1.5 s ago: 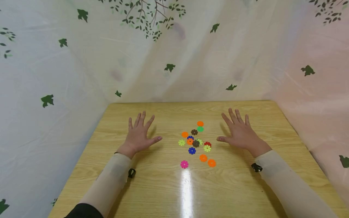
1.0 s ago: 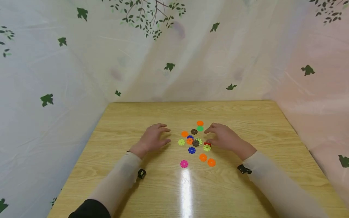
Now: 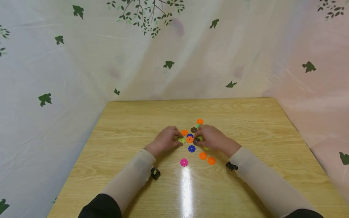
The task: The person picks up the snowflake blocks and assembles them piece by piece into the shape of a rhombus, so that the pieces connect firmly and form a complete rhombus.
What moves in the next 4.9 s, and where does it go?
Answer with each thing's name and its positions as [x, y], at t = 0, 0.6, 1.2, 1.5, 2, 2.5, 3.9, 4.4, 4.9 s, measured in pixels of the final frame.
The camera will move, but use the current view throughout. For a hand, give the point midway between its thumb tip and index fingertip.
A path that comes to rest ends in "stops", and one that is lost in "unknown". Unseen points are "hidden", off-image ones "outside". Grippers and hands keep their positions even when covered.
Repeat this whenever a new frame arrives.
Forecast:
yellow snowflake block: [182, 140] [184, 139] [187, 139] [189, 139] [188, 136] [187, 137] stops
brown snowflake block: [196, 141] [195, 138] [193, 140] [193, 141] [193, 138] [192, 138] stops
yellow snowflake block: [206, 148] [206, 148] [206, 148] [206, 148] [206, 145] [199, 137] [195, 137] stops
red snowflake block: [207, 142] [207, 142] [207, 142] [207, 142] [207, 142] [207, 142] [205, 141] [201, 138] [200, 136]
right hand: [196, 143] [196, 139] [193, 139] [194, 140] [205, 144] [202, 139] [206, 142] [203, 136] [202, 135]

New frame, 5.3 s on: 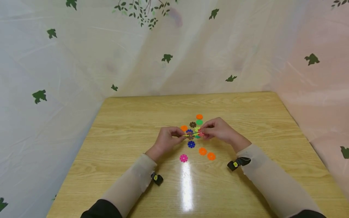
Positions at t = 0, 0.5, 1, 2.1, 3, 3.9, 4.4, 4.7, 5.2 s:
yellow snowflake block: [186, 136] [183, 148] [181, 149] [179, 147] [183, 152] [185, 153] [184, 154] [185, 157] [188, 163]
brown snowflake block: [191, 136] [188, 144] [185, 144] [183, 143] [185, 145] [186, 146] [186, 148] [187, 150] [188, 154]
yellow snowflake block: [196, 134] [191, 140] [188, 140] [186, 138] [186, 138] [187, 140] [188, 142] [188, 144] [189, 148]
red snowflake block: [201, 133] [196, 137] [191, 136] [190, 135] [187, 135] [188, 137] [189, 139] [190, 141] [188, 142]
yellow snowflake block: [197, 130] [197, 130] [196, 130] [195, 133] [190, 132] [191, 133] [193, 134] [193, 136] [192, 138]
left hand: [186, 137] [193, 136] [189, 137] [188, 135] [188, 134] [188, 134] [190, 136] [191, 137] [193, 134]

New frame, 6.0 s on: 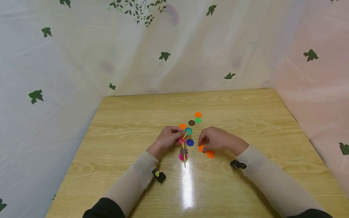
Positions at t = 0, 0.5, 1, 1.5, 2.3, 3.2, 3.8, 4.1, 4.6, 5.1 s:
orange snowflake block: [202, 148] [199, 135] [196, 131] [194, 132] [189, 134] [190, 134] [194, 133] stops
orange snowflake block: [210, 154] [210, 154] [210, 154] [210, 154] [210, 154] [204, 137] [200, 129] stops
right hand: [202, 149] [200, 135] [197, 131] [195, 132] [202, 142] [205, 135] [199, 127] [198, 126] stops

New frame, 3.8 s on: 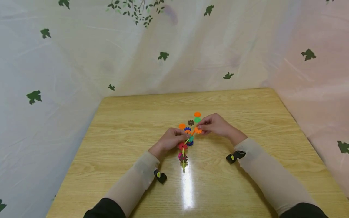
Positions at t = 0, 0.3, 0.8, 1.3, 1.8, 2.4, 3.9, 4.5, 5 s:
yellow snowflake block: [184, 168] [184, 168] [181, 165] [183, 167] [191, 175] [206, 169] [219, 158] [220, 155] [220, 152]
brown snowflake block: [183, 159] [184, 159] [181, 157] [183, 158] [189, 168] [201, 163] [213, 156] [213, 154] [214, 151]
yellow snowflake block: [183, 152] [184, 152] [182, 151] [183, 151] [186, 161] [196, 159] [207, 154] [208, 152] [209, 150]
red snowflake block: [183, 146] [184, 146] [182, 145] [183, 145] [184, 156] [192, 155] [201, 153] stops
yellow snowflake block: [186, 142] [187, 141] [186, 140] [186, 141] [186, 149] [191, 149] [198, 148] stops
orange snowflake block: [198, 130] [198, 130] [197, 130] [197, 131] [194, 135] [188, 132] [187, 136] stops
orange snowflake block: [197, 114] [197, 114] [197, 114] [197, 114] [197, 114] [199, 115] [196, 131] [194, 133] [192, 134]
right hand: [198, 128] [197, 127] [196, 127] [195, 127] [192, 129] [199, 116] [196, 132] [194, 135] [192, 137]

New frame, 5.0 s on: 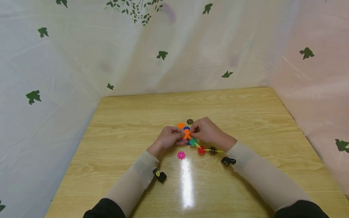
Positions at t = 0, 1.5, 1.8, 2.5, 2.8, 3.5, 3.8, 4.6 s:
yellow snowflake block: [219, 151] [219, 150] [219, 149] [218, 151] [216, 152] [212, 147] stops
brown snowflake block: [213, 151] [212, 150] [212, 149] [212, 151] [210, 151] [206, 149] stops
yellow snowflake block: [197, 145] [196, 146] [197, 146] [196, 149] [194, 150] [191, 150] stops
teal snowflake block: [193, 142] [192, 143] [192, 143] [191, 146] [190, 147] [185, 147] stops
orange snowflake block: [189, 138] [188, 140] [188, 140] [187, 142] [185, 144] [180, 146] stops
orange snowflake block: [186, 135] [185, 137] [185, 137] [184, 139] [181, 140] [175, 144] stops
orange snowflake block: [191, 133] [189, 135] [189, 135] [187, 138] [185, 138] [180, 141] stops
light green snowflake block: hidden [196, 134] [194, 135] [192, 137] [190, 138] [186, 140] stops
right hand: [191, 136] [198, 132] [197, 133] [194, 135] [191, 135] [187, 132] [190, 133] [193, 138]

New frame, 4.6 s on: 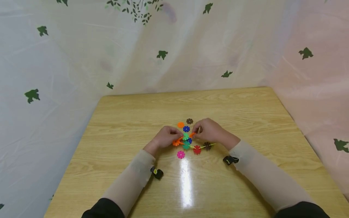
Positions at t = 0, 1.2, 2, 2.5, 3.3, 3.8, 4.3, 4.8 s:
blue snowflake block: [187, 129] [187, 129] [187, 129] [187, 129] [186, 128] [188, 128] [191, 128] [194, 130]
right hand: [193, 137] [193, 138] [192, 136] [192, 136] [187, 127] [190, 129] [193, 128] [195, 129]

